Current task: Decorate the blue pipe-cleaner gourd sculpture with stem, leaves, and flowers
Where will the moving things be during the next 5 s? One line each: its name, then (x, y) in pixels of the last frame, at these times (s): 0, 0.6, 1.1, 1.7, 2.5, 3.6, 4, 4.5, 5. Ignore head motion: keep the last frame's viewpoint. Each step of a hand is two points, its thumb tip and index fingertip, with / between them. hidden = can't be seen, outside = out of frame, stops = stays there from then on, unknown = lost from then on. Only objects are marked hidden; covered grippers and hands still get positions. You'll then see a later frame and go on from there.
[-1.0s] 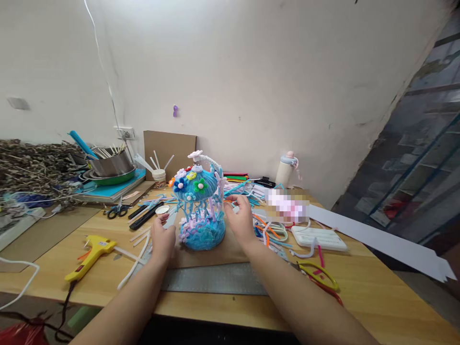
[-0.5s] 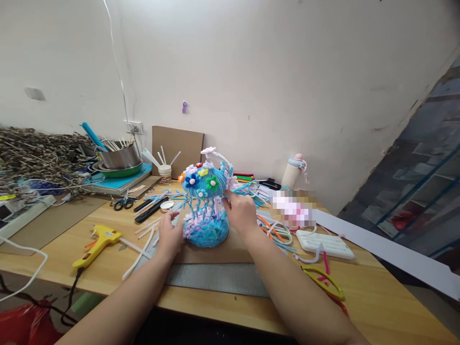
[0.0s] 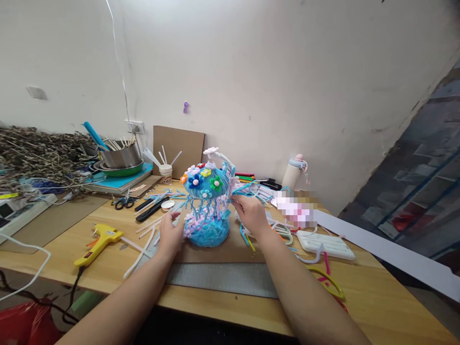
left hand: (182, 221)/(180, 215) (182, 222)/(180, 215) (182, 222)/(180, 215) (183, 223)/(178, 216) (225, 208)/(223, 194) (221, 200)/(222, 199) (223, 198)/(223, 196) (224, 200)/(223, 196) (227, 199)/(225, 199)
right hand: (233, 202)/(229, 199) (234, 204)/(229, 201) (238, 200)/(237, 192) (228, 199)/(231, 197) (227, 199)/(228, 197) (227, 199)/(227, 197) (227, 199)/(227, 197) (229, 198)/(228, 196) (233, 198)/(230, 198)

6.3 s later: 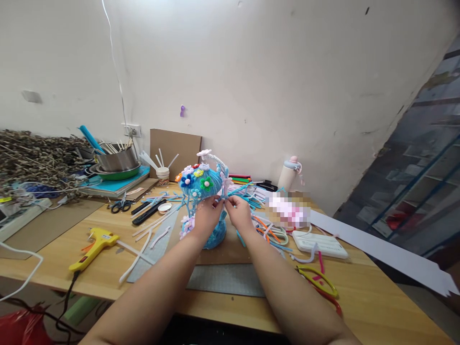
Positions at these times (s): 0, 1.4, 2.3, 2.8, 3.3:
left hand: (222, 200)/(221, 199) (221, 203)/(220, 207) (216, 216)/(216, 209) (176, 214)/(174, 210) (184, 212)/(188, 213)
right hand: (226, 200)/(226, 207) (222, 201)/(223, 202) (228, 199)/(227, 199) (238, 215)/(234, 216) (229, 230)/(221, 229)

